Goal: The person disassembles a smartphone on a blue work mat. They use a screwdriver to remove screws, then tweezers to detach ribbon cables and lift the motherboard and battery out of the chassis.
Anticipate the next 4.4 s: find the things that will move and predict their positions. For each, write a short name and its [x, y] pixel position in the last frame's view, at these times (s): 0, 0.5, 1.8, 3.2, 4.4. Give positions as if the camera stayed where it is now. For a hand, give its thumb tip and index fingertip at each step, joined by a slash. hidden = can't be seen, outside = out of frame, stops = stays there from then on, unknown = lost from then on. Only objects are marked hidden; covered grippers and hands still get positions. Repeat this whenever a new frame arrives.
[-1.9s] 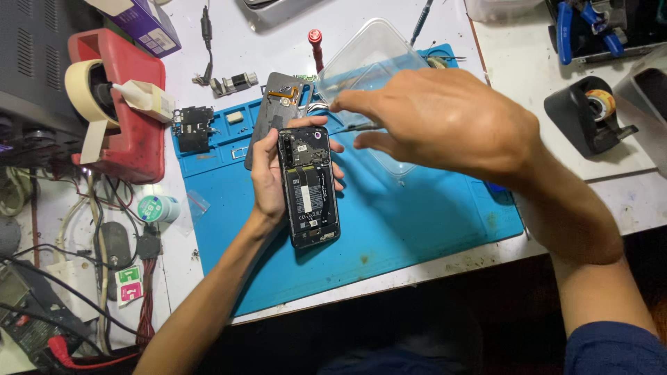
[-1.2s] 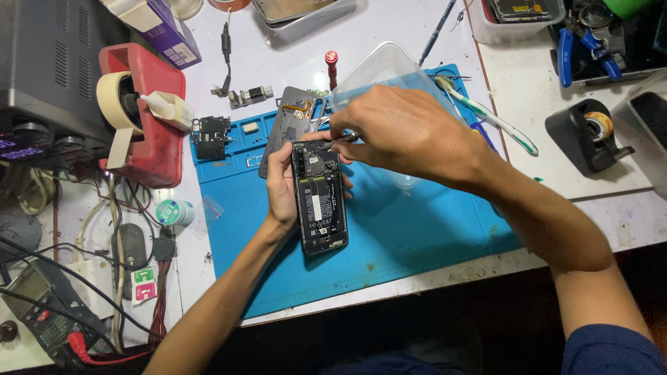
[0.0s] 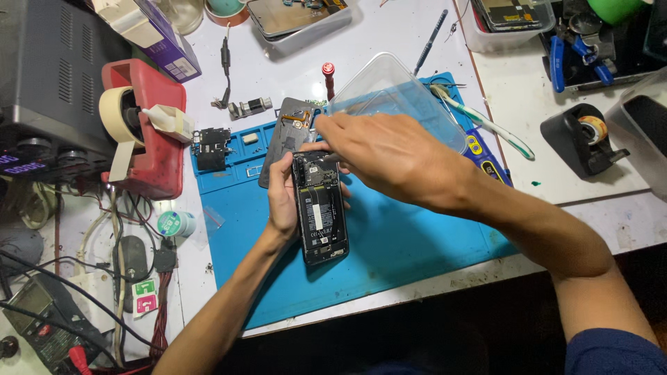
silver precision screwdriver: hidden hidden hidden [364, 114] [348, 144]
left hand: [292, 159]/[330, 153] [294, 158]/[337, 151] [292, 166]/[331, 159] [299, 161]/[343, 157] [299, 162]/[338, 168]
right hand: [347, 161]/[341, 154] [327, 167]/[369, 163] [334, 162]/[319, 147] [376, 133]/[400, 127] [329, 163]/[346, 161]

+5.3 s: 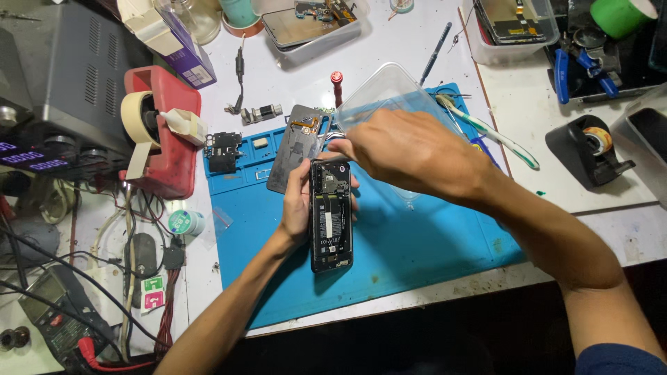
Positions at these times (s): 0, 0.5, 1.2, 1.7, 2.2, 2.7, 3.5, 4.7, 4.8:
silver precision screwdriver: hidden hidden hidden [404, 117] [371, 151] [367, 148] [352, 158] [361, 156] [363, 145]
black motherboard cover plate: [331, 178] [331, 180] [330, 178] [328, 175] [321, 173] stops
left hand: [309, 164]/[354, 186] [310, 166]/[354, 174] [310, 164]/[353, 164] [303, 165]/[347, 160] [292, 158]/[346, 152] stops
right hand: [334, 152]/[388, 167] [328, 169]/[358, 148] [348, 144]/[363, 126] [398, 120]/[420, 130] [378, 158]/[381, 155] [365, 161]/[380, 162] [358, 152]/[401, 170] [369, 160]/[384, 167] [384, 149]/[378, 151]

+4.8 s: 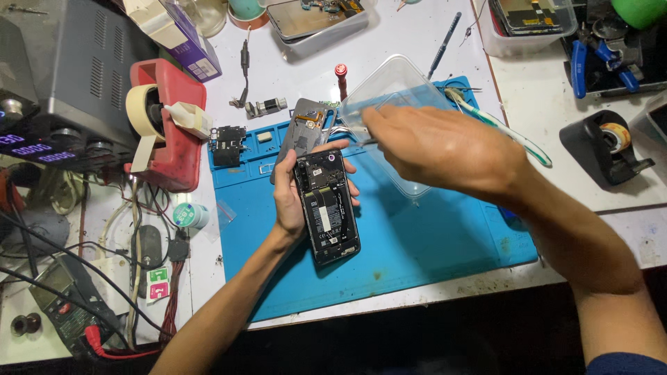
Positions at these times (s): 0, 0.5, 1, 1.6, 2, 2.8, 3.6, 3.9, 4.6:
silver precision screwdriver: [367, 140] [410, 110] [398, 134] [363, 158] [362, 156] [348, 168] [358, 165] [351, 167] [350, 166]
black motherboard cover plate: [322, 169] [320, 167] [317, 165] [307, 161] stops
left hand: [296, 155]/[349, 148] [292, 154]/[345, 145] [289, 152]/[344, 143] [278, 147]/[328, 135] stops
right hand: [389, 145]/[383, 146] [418, 109]/[430, 128] [385, 163]/[382, 126] [365, 171]/[376, 160] [355, 170]/[375, 162] [354, 164]/[362, 165] [351, 198]/[354, 144] [345, 188]/[372, 160] [366, 166]/[381, 164]

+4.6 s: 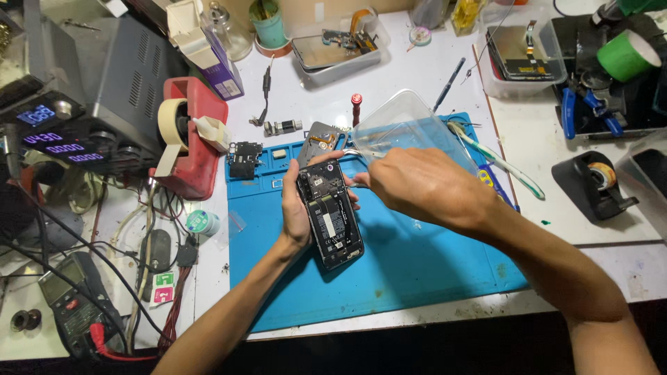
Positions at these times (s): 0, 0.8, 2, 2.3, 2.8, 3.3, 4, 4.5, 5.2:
opened black smartphone: [330, 215] [329, 216] [334, 221] [336, 226] [338, 229] [335, 227] [338, 224] [342, 228] [344, 230]
silver precision screwdriver: [360, 185] [361, 187] [395, 164] [399, 169] [400, 169] [396, 180] [388, 183] [409, 163] [463, 228]
black motherboard cover plate: [322, 179] [321, 180] [327, 187] [317, 192] hidden hidden [335, 180] [337, 186] [340, 194]
left hand: [293, 166]/[344, 159] [293, 166]/[343, 159] [298, 170]/[351, 168] [305, 166]/[342, 167] [311, 171]/[342, 175] [307, 166]/[347, 176] [309, 165]/[345, 171] [309, 178]/[361, 189] [311, 175]/[364, 179]
right hand: [375, 186]/[388, 186] [372, 197]/[370, 181] [360, 192]/[352, 168] [342, 204]/[330, 183] [337, 206]/[331, 181] [336, 205]/[329, 184] [333, 204]/[335, 193] [349, 186]/[344, 171] [433, 239]/[435, 194]

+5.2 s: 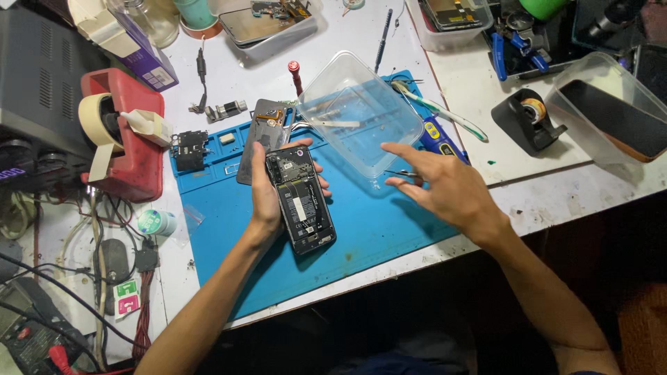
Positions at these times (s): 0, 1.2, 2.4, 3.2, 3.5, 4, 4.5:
silver precision screwdriver: [413, 176] [411, 163] hidden [398, 171] stops
curved metal tweezers: [327, 124] [327, 124] [310, 157] [305, 180] [305, 181] [293, 189] [308, 174]
left hand: [256, 148]/[313, 146] [253, 148]/[311, 146] [255, 149]/[302, 139] [252, 149]/[298, 135] [251, 149]/[298, 134] [246, 151]/[294, 139] [249, 152]/[291, 140]
right hand: [388, 192]/[384, 148] [417, 184]/[401, 164] [313, 171]/[314, 162] [303, 189]/[301, 184] [302, 189]/[300, 184] [299, 197]/[302, 197] [305, 182]/[308, 178]

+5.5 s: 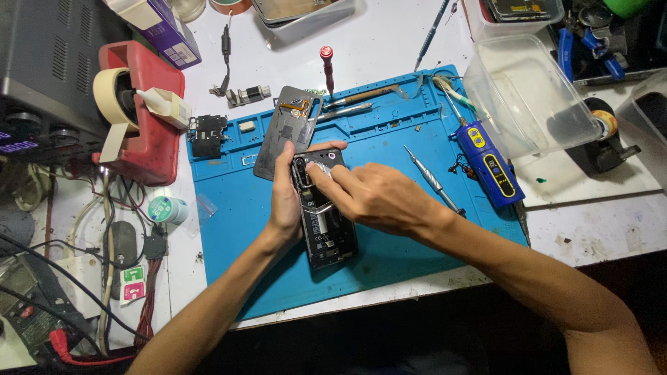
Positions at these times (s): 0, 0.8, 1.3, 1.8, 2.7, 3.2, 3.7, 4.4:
opened black smartphone: [325, 208] [330, 210] [328, 210] [321, 207] [319, 206] [320, 209] [307, 192] [310, 194]
curved metal tweezers: [329, 206] [576, 48] [484, 89] [366, 139] [347, 172] [352, 173] [364, 172] [360, 153]
black motherboard cover plate: [321, 167] [537, 75] [531, 76] [522, 78] stops
left hand: [288, 150]/[338, 148] [296, 147]/[351, 152] [294, 147]/[350, 153] [282, 147]/[342, 143] [282, 147]/[337, 141] [280, 147]/[339, 143] [250, 144]/[309, 132] [262, 149]/[307, 131]
right hand: [331, 195]/[306, 172] [552, 59]/[575, 90] [447, 92]/[465, 82] [371, 152]/[371, 145] [341, 189]/[336, 181] [342, 190]/[335, 183] [377, 173]/[381, 167] [353, 162]/[351, 157]

